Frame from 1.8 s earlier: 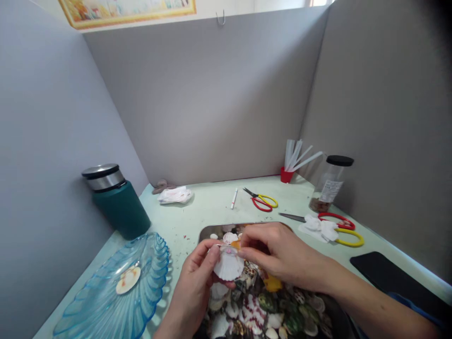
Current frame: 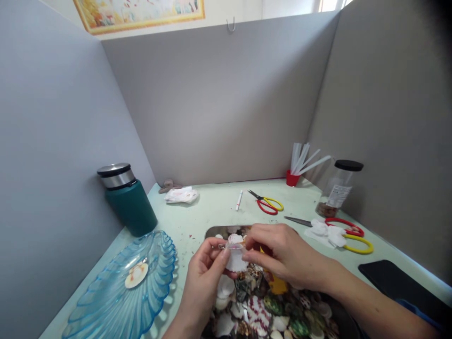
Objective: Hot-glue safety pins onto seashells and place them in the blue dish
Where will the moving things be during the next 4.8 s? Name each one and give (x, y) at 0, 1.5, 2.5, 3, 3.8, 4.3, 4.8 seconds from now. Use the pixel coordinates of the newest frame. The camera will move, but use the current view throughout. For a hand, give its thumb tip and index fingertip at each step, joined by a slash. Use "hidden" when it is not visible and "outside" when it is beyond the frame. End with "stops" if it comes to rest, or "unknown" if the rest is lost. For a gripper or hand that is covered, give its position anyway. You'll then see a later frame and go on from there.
white scallop shell with safety pin: (237, 258) (241, 267) (237, 255) (239, 255) (237, 265) (239, 271) (244, 279)
left hand: (232, 249)/(230, 247) (235, 253)/(232, 251) (238, 263)/(240, 254) (240, 265)/(244, 255) (233, 249)/(237, 249) (230, 248)/(236, 257) (236, 270)/(238, 268)
right hand: (246, 253)/(251, 255) (249, 255)/(251, 257) (251, 250)/(249, 252) (252, 250)/(248, 252) (249, 255)/(253, 262) (253, 262)/(257, 269) (258, 271)/(264, 277)

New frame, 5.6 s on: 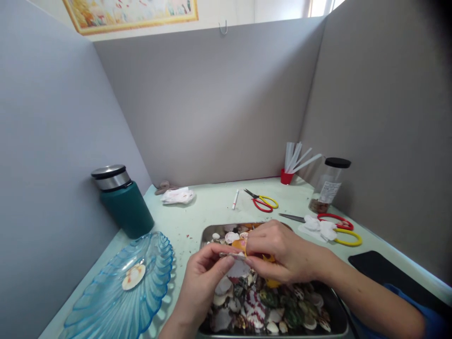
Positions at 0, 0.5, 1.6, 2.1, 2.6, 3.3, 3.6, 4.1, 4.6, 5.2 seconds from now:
white scallop shell with safety pin: (239, 265) (231, 258) (229, 254) (229, 255) (227, 253) (230, 258) (230, 258) (230, 257) (233, 260) (227, 254)
yellow hot glue gun: (271, 269) (270, 261) (271, 254) (271, 257) (270, 260) (270, 262) (271, 262) (270, 257) stops
left hand: (233, 257)/(235, 254) (229, 248)/(231, 243) (228, 243)/(229, 245) (229, 243)/(229, 247) (226, 244)/(227, 243) (226, 244)/(219, 240) (227, 244)/(221, 240) (225, 245)/(220, 245) (226, 246)/(220, 248) (222, 243)/(215, 246)
right hand: (248, 259)/(257, 266) (288, 272)/(282, 260) (263, 266)/(263, 261) (262, 265)/(264, 263) (265, 268)/(263, 263) (267, 270)/(264, 263) (267, 270)/(265, 263) (262, 266)/(267, 264) stops

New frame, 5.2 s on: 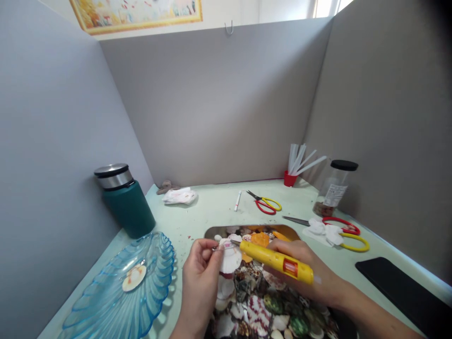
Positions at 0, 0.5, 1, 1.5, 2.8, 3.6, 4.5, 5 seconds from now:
white scallop shell with safety pin: (230, 257) (235, 262) (239, 268) (232, 258) (254, 279) (253, 276) (254, 283) (241, 269)
yellow hot glue gun: (278, 261) (279, 255) (279, 253) (279, 250) (285, 247) (282, 248) (284, 254) (280, 246)
left hand: (225, 245)/(218, 248) (228, 248)/(221, 252) (232, 253)/(226, 257) (226, 245)/(219, 250) (250, 267)/(244, 252) (252, 264)/(248, 260) (251, 264)/(247, 263) (240, 253)/(235, 254)
right hand: (268, 270)/(271, 267) (268, 268)/(270, 267) (267, 266)/(272, 269) (267, 261)/(268, 261) (267, 259)/(266, 255) (266, 261)/(264, 254) (265, 265)/(268, 265) (265, 262)/(262, 251)

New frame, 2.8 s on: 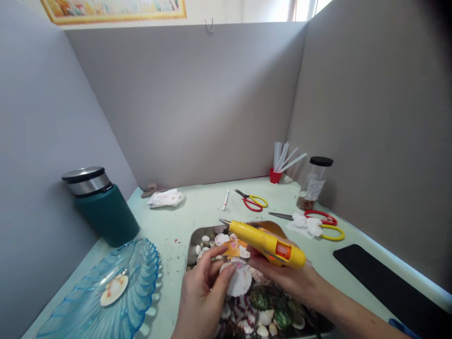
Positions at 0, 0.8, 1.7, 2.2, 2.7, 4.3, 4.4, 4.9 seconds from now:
white scallop shell with safety pin: (238, 279) (237, 276) (238, 283) (225, 270) (218, 266) (217, 263) (217, 264) (218, 258)
yellow hot glue gun: (267, 244) (264, 245) (266, 250) (263, 243) (263, 240) (259, 249) stops
left hand: (234, 267)/(230, 252) (236, 264)/(232, 260) (234, 264)/(231, 263) (224, 254)/(220, 255) (218, 250)/(212, 250) (218, 252)/(213, 252) (216, 252)/(212, 253) (216, 244)/(211, 246)
right hand: (250, 257)/(250, 253) (250, 260)/(248, 252) (248, 263)/(251, 263) (249, 260)/(246, 250) (250, 254)/(247, 245) (247, 264)/(245, 247) (247, 263)/(245, 253) (246, 262)/(243, 252)

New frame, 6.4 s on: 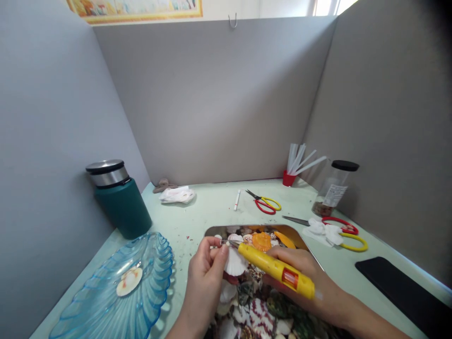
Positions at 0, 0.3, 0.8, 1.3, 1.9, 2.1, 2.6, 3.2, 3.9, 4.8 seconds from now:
yellow hot glue gun: (277, 270) (274, 274) (275, 277) (273, 274) (271, 282) (271, 280) (272, 278) (270, 283) (275, 286) (277, 284)
right hand: (266, 277)/(270, 276) (273, 283)/(267, 273) (271, 279)/(267, 273) (271, 276)/(268, 271) (269, 283)/(266, 272) (269, 281)/(266, 269) (271, 278)/(267, 267) (268, 283)/(265, 269) (273, 284)/(267, 271) (273, 283)/(268, 274)

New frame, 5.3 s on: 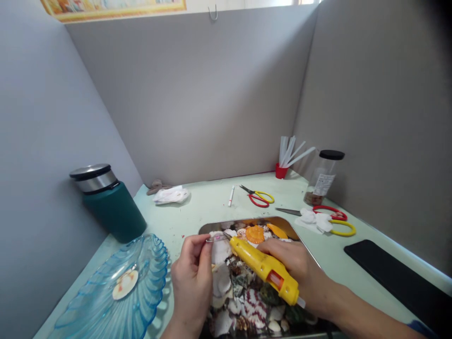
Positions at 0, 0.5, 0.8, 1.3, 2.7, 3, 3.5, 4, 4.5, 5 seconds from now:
white scallop shell with safety pin: (220, 250) (225, 255) (222, 250) (232, 258) (251, 272) (252, 272) (252, 273) (223, 250) (236, 258) (242, 264)
yellow hot glue gun: (264, 268) (265, 272) (263, 267) (276, 240) (281, 238) (281, 239) (281, 240) (259, 255) (262, 273) (262, 273)
left hand: (212, 242)/(210, 241) (218, 244)/(217, 242) (213, 240)/(211, 240) (223, 246)/(222, 247) (245, 257)/(243, 257) (248, 258)/(246, 263) (250, 261)/(247, 265) (213, 241)/(212, 242) (230, 247)/(230, 250) (238, 254)/(236, 250)
right hand: (263, 267)/(259, 262) (262, 271)/(259, 264) (262, 269)/(258, 261) (261, 250)/(256, 243) (263, 252)/(258, 245) (261, 253)/(258, 247) (261, 255)/(258, 250) (277, 265)/(263, 255) (250, 246)/(245, 240) (251, 248)/(254, 258)

